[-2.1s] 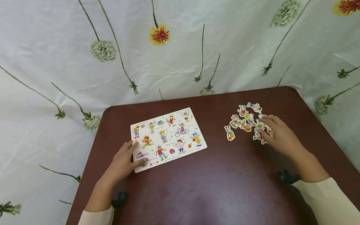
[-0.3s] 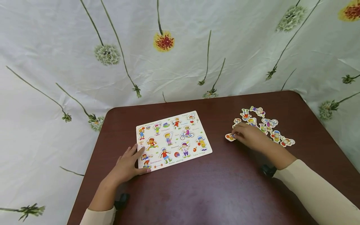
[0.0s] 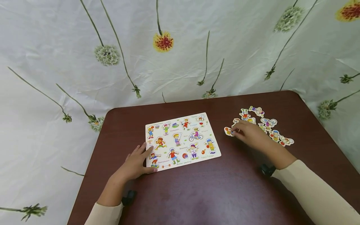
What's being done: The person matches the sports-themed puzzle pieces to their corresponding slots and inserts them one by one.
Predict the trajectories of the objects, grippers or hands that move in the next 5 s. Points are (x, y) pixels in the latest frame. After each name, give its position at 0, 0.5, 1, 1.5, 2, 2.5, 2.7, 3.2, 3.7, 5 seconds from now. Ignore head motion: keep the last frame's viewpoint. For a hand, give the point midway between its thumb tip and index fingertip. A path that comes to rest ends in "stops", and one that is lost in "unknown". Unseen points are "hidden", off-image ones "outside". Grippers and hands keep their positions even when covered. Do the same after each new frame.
wooden sports puzzle board: (182, 141) (202, 143) (209, 141) stops
basketball player puzzle piece: (230, 131) (219, 131) (204, 129) (189, 126) (180, 127) stops
left hand: (148, 158) (167, 157) (176, 154) (175, 154) (173, 154) unknown
right hand: (225, 132) (215, 133) (197, 130) (180, 127) (172, 126) (172, 128) (172, 128) (172, 128) (173, 124) (218, 120)

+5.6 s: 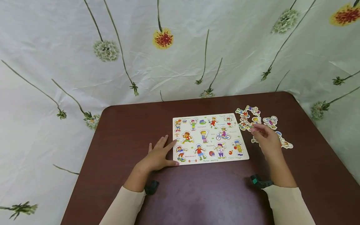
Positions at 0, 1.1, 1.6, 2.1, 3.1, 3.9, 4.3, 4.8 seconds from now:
soccer player puzzle piece: (256, 141) (259, 140) (259, 139) (252, 135) (226, 130) (217, 123) (214, 122) (212, 123)
right hand: (245, 127) (253, 140) (253, 139) (246, 134) (224, 127) (212, 122) (209, 121) (207, 121)

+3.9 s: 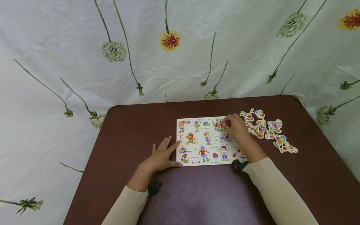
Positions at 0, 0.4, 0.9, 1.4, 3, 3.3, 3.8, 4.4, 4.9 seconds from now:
right hand: (216, 124) (213, 123) (211, 122) (209, 124) (218, 120) (224, 120) (236, 118) (241, 123) (241, 124)

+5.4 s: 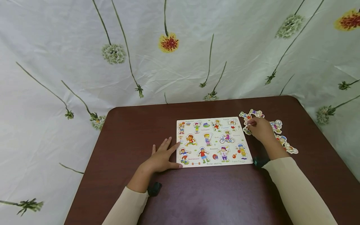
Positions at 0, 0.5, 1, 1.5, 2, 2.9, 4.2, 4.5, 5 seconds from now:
skateboarder puzzle piece: (247, 128) (243, 128) (231, 132) (215, 142) (198, 149) (185, 156) stops
right hand: (240, 124) (236, 125) (225, 129) (207, 137) (189, 144) (177, 153) (176, 153) (176, 149) (182, 136)

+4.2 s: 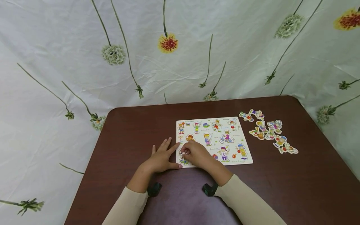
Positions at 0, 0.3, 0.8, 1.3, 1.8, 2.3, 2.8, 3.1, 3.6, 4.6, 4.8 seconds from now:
right hand: (176, 153) (175, 150) (182, 136) (190, 129) (209, 125) (227, 124) (246, 122) (251, 123) (251, 131) (249, 132) (247, 130)

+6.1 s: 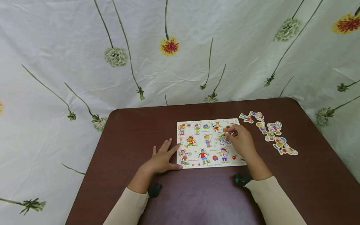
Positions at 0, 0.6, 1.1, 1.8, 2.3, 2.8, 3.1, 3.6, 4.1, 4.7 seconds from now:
runner puzzle piece: (226, 134) (209, 137) (196, 140) (190, 141) stops
right hand: (219, 133) (202, 137) (191, 140) (184, 140) (183, 141) (183, 141) (184, 141) (185, 139) (190, 134) (206, 129)

